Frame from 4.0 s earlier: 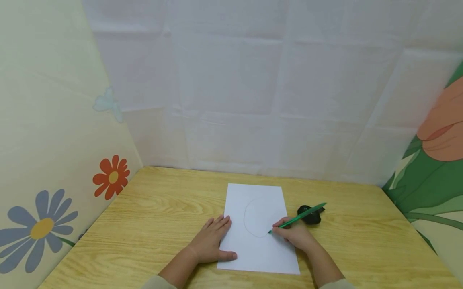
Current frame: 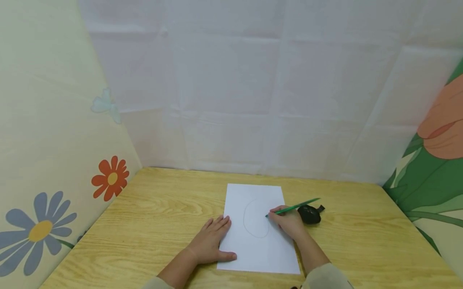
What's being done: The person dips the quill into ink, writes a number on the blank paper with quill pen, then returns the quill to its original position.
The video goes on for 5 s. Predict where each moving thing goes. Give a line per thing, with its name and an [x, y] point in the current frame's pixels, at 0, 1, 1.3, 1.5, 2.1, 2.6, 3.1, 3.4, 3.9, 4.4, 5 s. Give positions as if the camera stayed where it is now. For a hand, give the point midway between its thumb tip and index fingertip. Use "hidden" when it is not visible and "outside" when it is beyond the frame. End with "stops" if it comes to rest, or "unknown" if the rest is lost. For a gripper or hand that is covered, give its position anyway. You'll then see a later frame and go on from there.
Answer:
green feather quill pen: [292, 208] [288, 205] [287, 205] [286, 204] [283, 203] [281, 202] [279, 201] [277, 201] [276, 201] [274, 201] [272, 202]
right hand: [262, 215] [259, 213] [258, 212] [257, 212] [254, 211] [253, 210] [250, 210] [249, 209] [247, 209] stops

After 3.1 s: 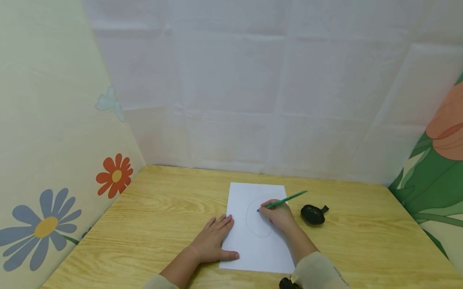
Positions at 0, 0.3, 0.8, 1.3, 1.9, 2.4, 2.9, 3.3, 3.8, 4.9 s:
green feather quill pen: [282, 201] [281, 201] [279, 200] [277, 201] [275, 201] [275, 201] [274, 202] [273, 202] [275, 203] [295, 206]
right hand: [253, 209] [252, 209] [250, 209] [249, 209] [247, 209] [245, 209] [244, 210] [243, 211] [245, 208] [262, 207]

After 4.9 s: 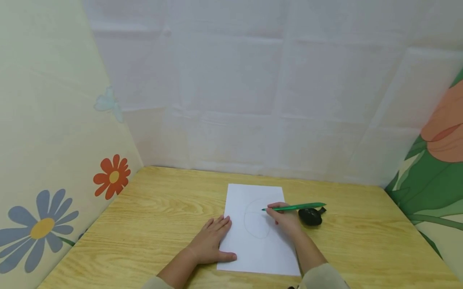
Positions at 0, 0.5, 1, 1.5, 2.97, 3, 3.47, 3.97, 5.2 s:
green feather quill pen: [292, 207] [299, 209] [306, 210] [315, 211] [347, 216] [347, 216] [349, 218] [347, 222] [327, 227]
right hand: [260, 208] [266, 208] [272, 208] [278, 208] [307, 206] [308, 206] [311, 206] [310, 206] [319, 201]

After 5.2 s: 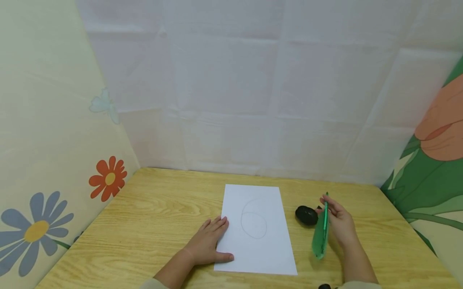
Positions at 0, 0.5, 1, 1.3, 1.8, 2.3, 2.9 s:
green feather quill pen: [323, 226] [325, 227] [332, 232] [334, 234] [332, 230] [324, 215] hidden
right hand: [316, 200] [322, 201] [317, 201] [318, 202] [316, 207] [314, 213] unknown

